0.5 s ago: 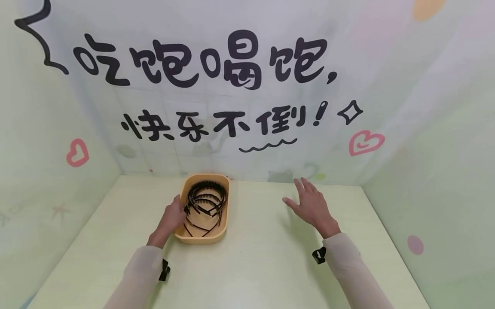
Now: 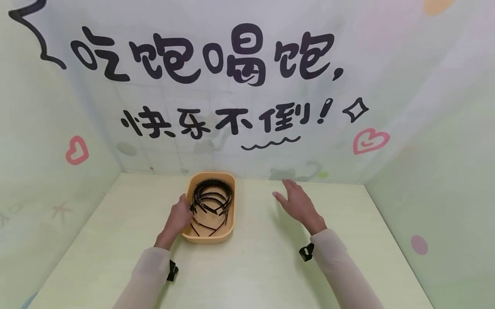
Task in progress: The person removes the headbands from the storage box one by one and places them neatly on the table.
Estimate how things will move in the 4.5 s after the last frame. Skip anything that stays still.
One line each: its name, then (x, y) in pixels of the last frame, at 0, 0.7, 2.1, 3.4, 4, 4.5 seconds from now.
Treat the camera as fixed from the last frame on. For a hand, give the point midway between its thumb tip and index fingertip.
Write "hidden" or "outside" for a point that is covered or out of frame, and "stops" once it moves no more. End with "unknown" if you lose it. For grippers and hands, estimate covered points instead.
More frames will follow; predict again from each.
wide dark toothed headband: hidden hidden (212, 195) (220, 182) (254, 178) (263, 187)
right hand: (272, 187) (228, 197) (221, 191) (232, 187) (264, 185) (272, 192)

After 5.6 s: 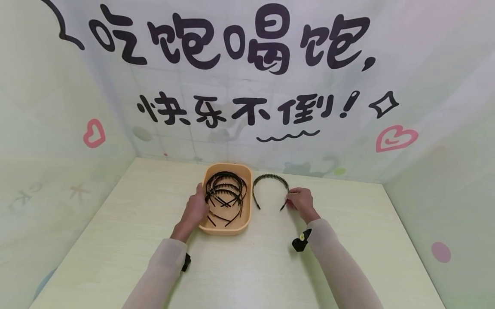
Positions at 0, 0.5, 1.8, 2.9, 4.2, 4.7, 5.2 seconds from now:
small black toothed headband: hidden hidden (224, 187) (223, 186) (240, 178) (263, 179) (284, 181)
right hand: (280, 193) (280, 189) (226, 184) (227, 182) (250, 176) (272, 176) (292, 180)

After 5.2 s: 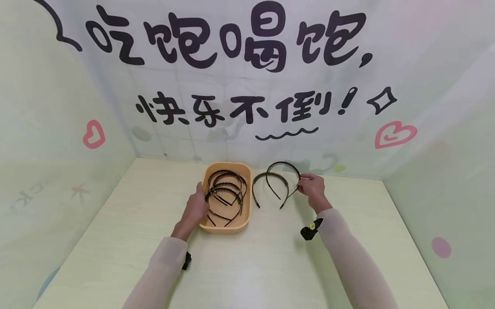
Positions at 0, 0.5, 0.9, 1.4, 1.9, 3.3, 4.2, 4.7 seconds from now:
small black toothed headband: (283, 179) (300, 184) (307, 188) stops
right hand: (292, 178) (308, 184) (315, 189) (314, 189) (314, 190) (232, 178) (227, 180) (225, 183)

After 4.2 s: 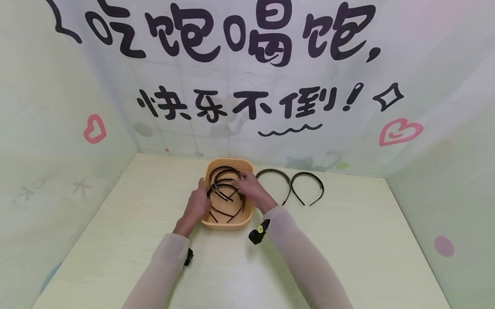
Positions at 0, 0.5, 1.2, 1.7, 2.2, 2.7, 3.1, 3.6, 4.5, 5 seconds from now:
thin black toothed headband: (226, 183) (224, 180) (225, 178) (228, 170) (229, 170) (229, 175) (233, 170) (245, 179) (271, 207) (273, 219)
right hand: (229, 177) (227, 180) (232, 177) (236, 170) (238, 168) (240, 170) (243, 170) (255, 177) (281, 205) (283, 215)

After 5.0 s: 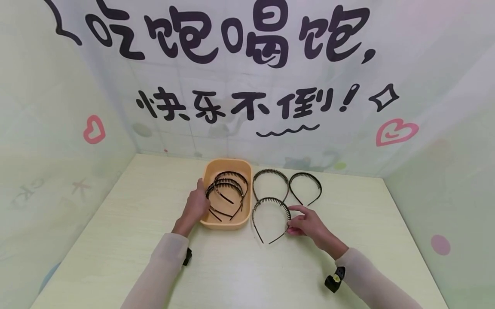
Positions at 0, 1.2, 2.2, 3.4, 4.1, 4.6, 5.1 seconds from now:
thin black toothed headband: (271, 219) (271, 229) stops
right hand: (281, 215) (279, 223) (249, 185) (226, 180) (225, 178) (227, 178) (227, 186)

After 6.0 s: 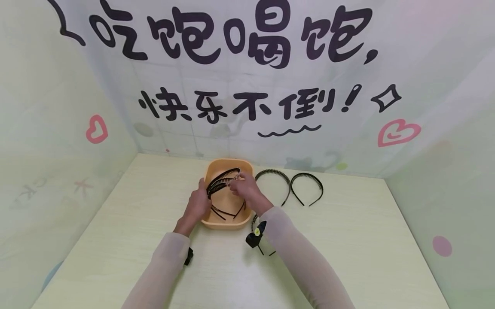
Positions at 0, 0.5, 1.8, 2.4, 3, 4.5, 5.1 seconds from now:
black toothed headband: (224, 183) (227, 186) (252, 182) (275, 198) (293, 212) (310, 229) (310, 229)
right hand: (228, 177) (233, 175) (262, 176) (286, 192) (304, 206) (320, 224) (323, 225)

